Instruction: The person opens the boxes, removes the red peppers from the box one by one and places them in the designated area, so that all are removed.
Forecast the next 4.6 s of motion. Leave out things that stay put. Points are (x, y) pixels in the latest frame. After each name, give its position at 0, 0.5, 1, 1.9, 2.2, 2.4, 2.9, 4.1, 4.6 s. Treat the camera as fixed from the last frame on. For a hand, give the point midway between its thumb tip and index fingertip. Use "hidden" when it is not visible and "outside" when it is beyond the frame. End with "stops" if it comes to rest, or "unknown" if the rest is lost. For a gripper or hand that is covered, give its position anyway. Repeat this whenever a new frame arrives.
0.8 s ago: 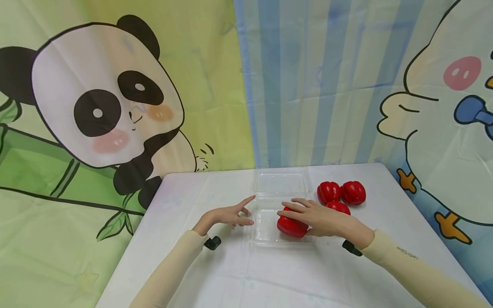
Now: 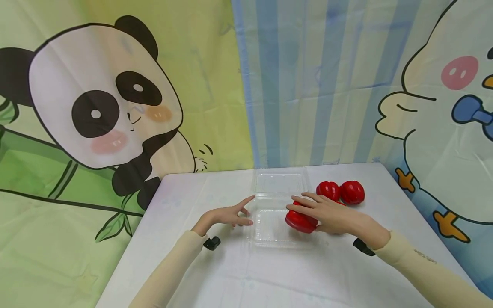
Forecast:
red bell pepper: (302, 217) (309, 215) (319, 213) (337, 210) (345, 209) (349, 208) (361, 207) (364, 216) (363, 216)
right hand: (302, 222) (311, 219) (321, 218) (339, 216) (346, 215) (350, 214) (362, 212) (364, 220) (361, 220)

